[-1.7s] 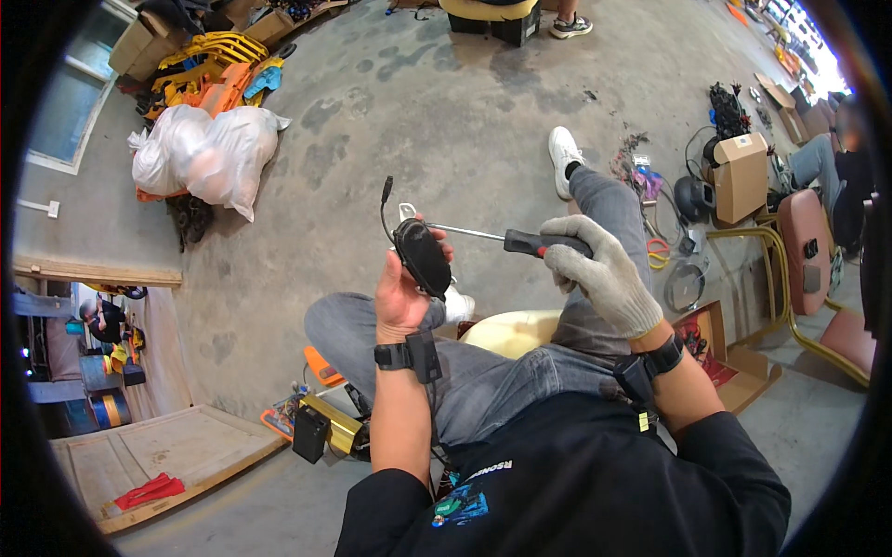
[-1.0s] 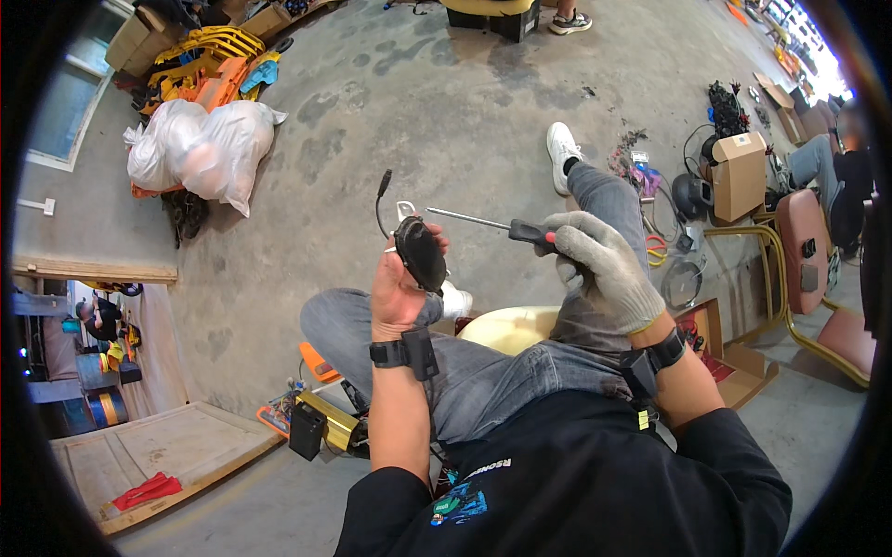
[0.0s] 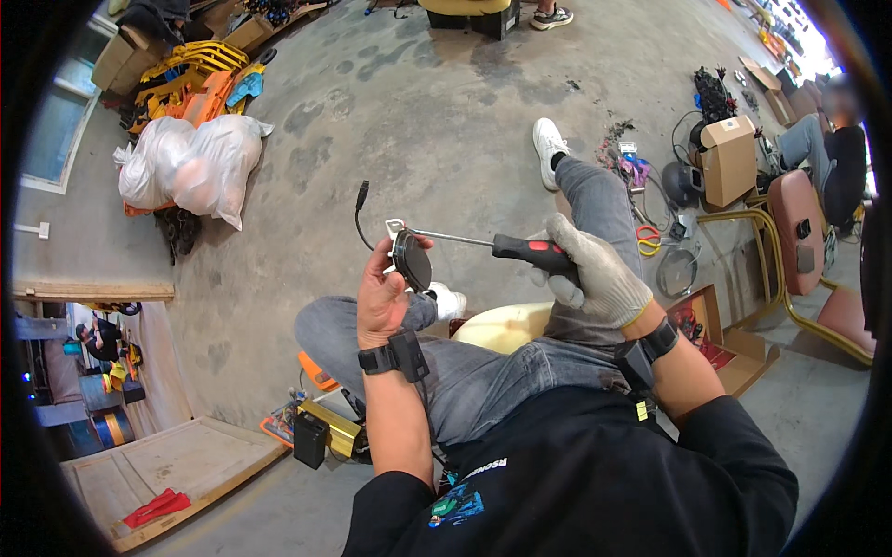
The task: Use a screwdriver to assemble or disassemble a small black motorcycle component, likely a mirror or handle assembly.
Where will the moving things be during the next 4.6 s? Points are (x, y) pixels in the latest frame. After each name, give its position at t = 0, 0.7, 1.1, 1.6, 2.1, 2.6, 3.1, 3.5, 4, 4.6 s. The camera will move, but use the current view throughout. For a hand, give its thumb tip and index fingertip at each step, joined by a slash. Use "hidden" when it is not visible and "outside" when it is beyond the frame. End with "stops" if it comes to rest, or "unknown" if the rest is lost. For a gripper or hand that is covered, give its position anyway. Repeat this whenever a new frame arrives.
black oval component with metal bracket and cable: (410, 260) (430, 259) (426, 256) (426, 264) (418, 256) (444, 253) stops
screwdriver with black and red handle: (499, 245) (511, 228) (504, 230) (502, 230) (500, 229) (513, 219) stops
left hand: (395, 279)/(401, 222) (432, 259)/(432, 224) (428, 264)/(428, 227) (423, 265)/(424, 229) (421, 261)/(421, 231) (445, 248)/(445, 220) stops
right hand: (558, 222)/(535, 247) (559, 196)/(540, 219) (544, 218)/(534, 222) (543, 217)/(530, 223) (546, 225)/(534, 214) (557, 198)/(542, 198) (550, 202)/(537, 201) (551, 203)/(543, 196) (550, 215)/(540, 213) (560, 192)/(546, 193)

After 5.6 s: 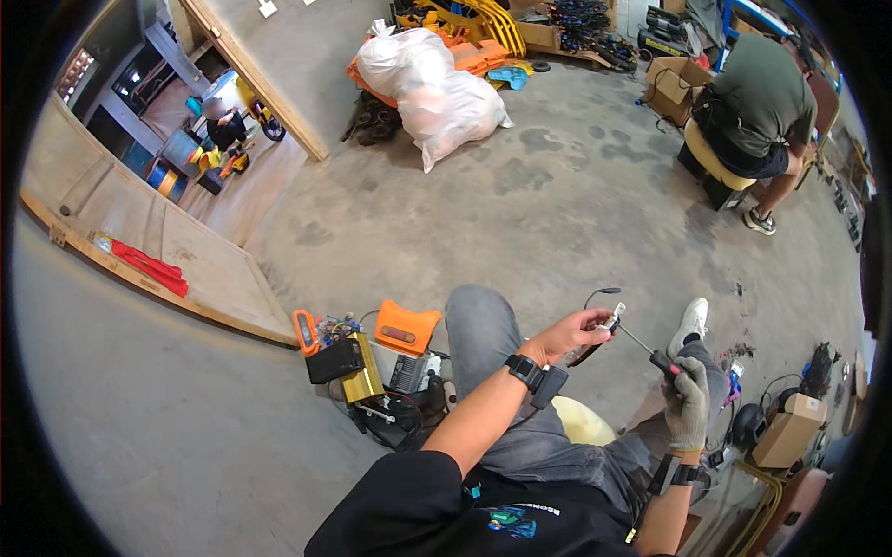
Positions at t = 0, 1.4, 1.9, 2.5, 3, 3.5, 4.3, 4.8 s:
black oval component with metal bracket and cable: (598, 337) (600, 338) (592, 327) (592, 328) (600, 337) (610, 347) (603, 359) (600, 334)
screwdriver with black and red handle: (654, 355) (655, 362) (654, 349) (661, 331) (661, 326) (652, 320) (641, 326) (649, 325)
left hand: (609, 334)/(617, 317) (608, 339)/(618, 319) (596, 336)/(607, 308) (588, 327)/(602, 305) (594, 344)/(606, 320) (597, 366)/(617, 339) (593, 371)/(611, 346) (604, 328)/(609, 316)
right hand: (690, 364)/(680, 361) (682, 376)/(680, 363) (685, 368)/(684, 355) (676, 365)/(663, 346) (634, 333)/(632, 347) (631, 335)/(636, 346) (624, 350)/(621, 352) (631, 344)/(627, 345)

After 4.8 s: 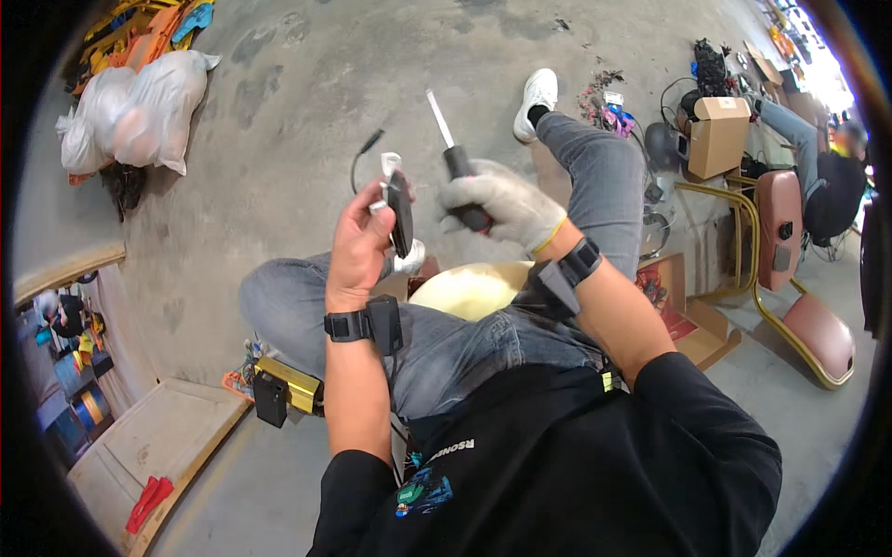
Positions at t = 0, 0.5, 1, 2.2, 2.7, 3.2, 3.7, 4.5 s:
black oval component with metal bracket and cable: (399, 212) (381, 214) (381, 213) (378, 211) (385, 207) (387, 200) (388, 204) (386, 197)
screwdriver with black and red handle: (454, 153) (504, 156) (505, 147) (488, 162) (472, 171) stops
left hand: (392, 210)/(398, 177) (356, 192)/(378, 176) (361, 191)/(380, 180) (341, 186)/(367, 161) (383, 198)/(375, 161) (398, 204)/(384, 158) (390, 199)/(381, 157) (396, 202)/(383, 157)
right hand: (447, 193)/(445, 193) (488, 178)/(492, 185) (489, 172)/(494, 174) (541, 170)/(526, 155) (522, 180)/(510, 165) (525, 169)/(508, 166) stops

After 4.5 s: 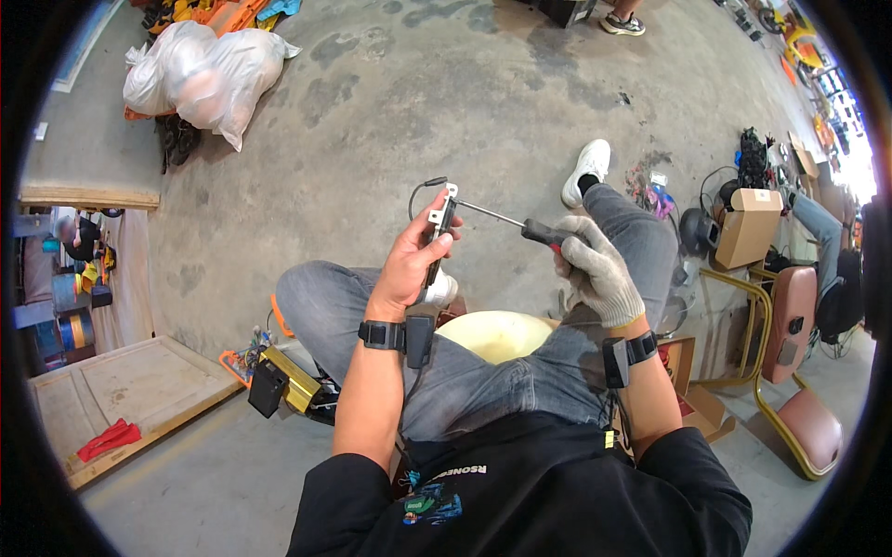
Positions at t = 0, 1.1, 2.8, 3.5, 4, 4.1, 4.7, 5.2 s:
right hand: (573, 228)/(554, 228) (567, 204)/(552, 209) (573, 206)/(561, 203) (569, 214)/(558, 207) (574, 207)/(557, 206) (572, 209)/(557, 205) stops

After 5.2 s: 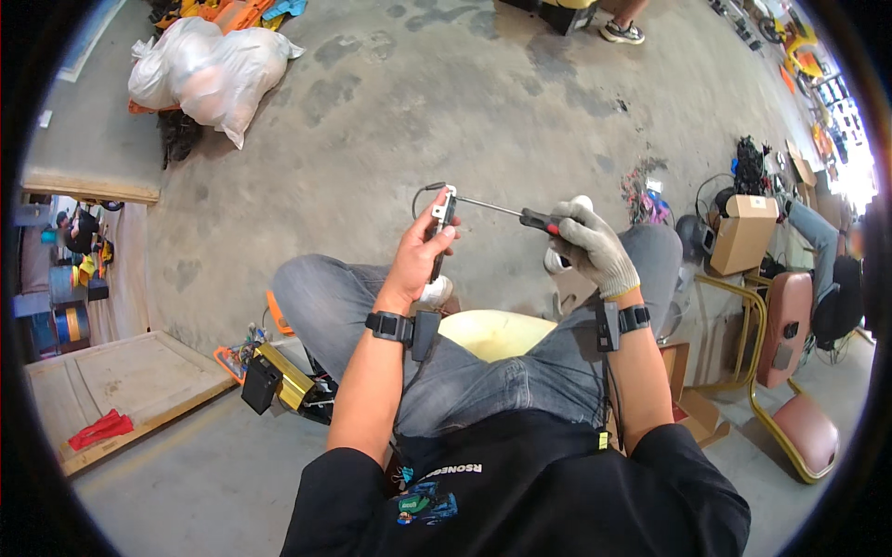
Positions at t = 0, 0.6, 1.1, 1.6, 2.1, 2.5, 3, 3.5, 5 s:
black oval component with metal bracket and cable: (442, 228) (455, 225) (474, 214) (448, 211) (428, 260) (430, 265) (435, 254) (430, 223) (433, 230)
screwdriver with black and red handle: (525, 216) (549, 197) (505, 182) (529, 203) (531, 246) (520, 238) (551, 221) (528, 206) (513, 215)
left hand: (453, 230)/(447, 192) (466, 230)/(460, 190) (486, 230)/(481, 190) (461, 209)/(456, 191) (424, 242)/(434, 239) (429, 251)/(438, 255) (418, 238)/(440, 236) (412, 214)/(430, 203) (418, 214)/(436, 211)
right hand: (566, 216)/(557, 209) (534, 220)/(522, 205) (483, 196)/(480, 199) (515, 215)/(518, 220) (515, 255)/(518, 258) (505, 247)/(507, 251) (533, 227)/(534, 233) (539, 235)/(543, 217) (556, 221)/(549, 209)

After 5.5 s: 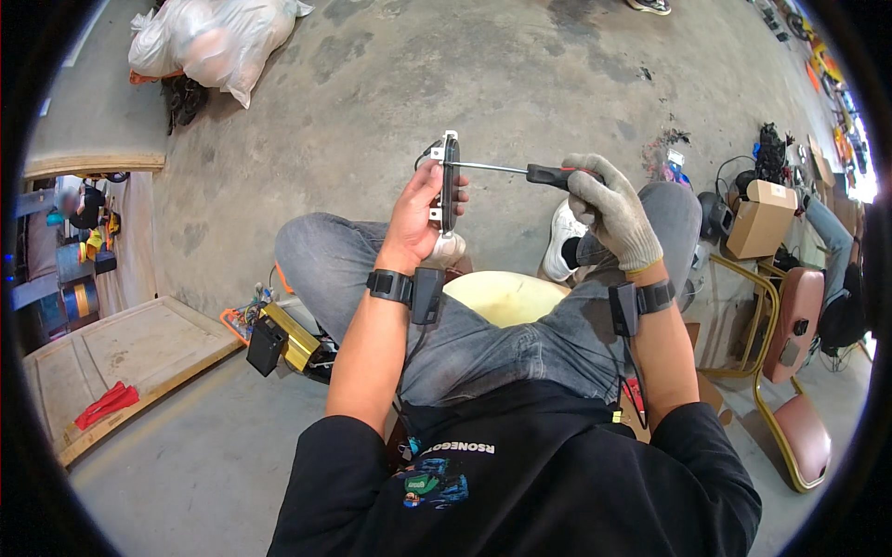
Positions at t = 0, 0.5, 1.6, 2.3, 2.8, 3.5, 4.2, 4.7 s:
right hand: (577, 176)/(566, 167) (579, 172)/(568, 182) (579, 176)/(569, 175) (591, 159)/(571, 168) (584, 173)/(574, 170) (590, 161)/(575, 158) stops

